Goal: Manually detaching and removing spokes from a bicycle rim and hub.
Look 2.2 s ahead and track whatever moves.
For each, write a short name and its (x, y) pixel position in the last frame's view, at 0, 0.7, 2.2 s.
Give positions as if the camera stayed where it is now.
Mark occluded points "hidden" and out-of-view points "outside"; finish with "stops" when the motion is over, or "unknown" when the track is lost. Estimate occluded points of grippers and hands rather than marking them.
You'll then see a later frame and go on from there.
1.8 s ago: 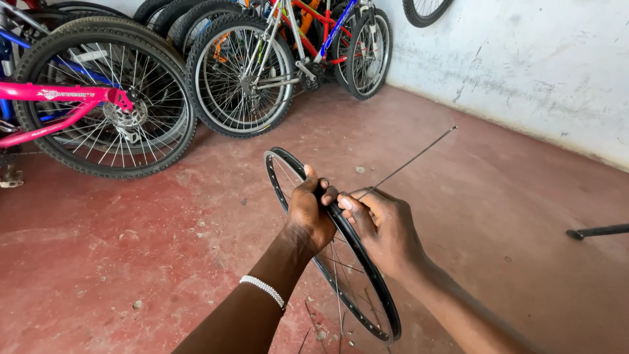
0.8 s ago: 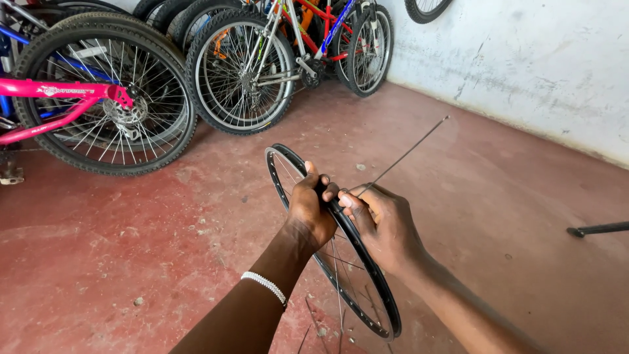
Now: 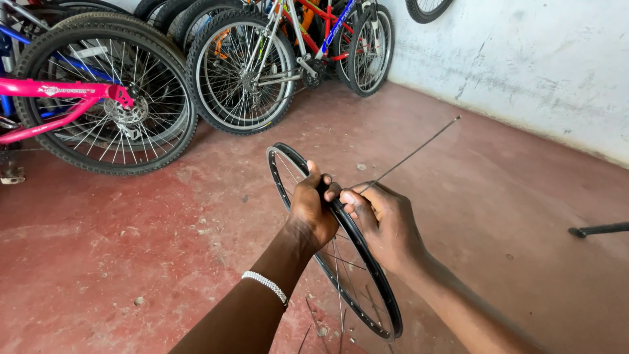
thin metal spoke: (405, 159) (405, 152) (394, 149)

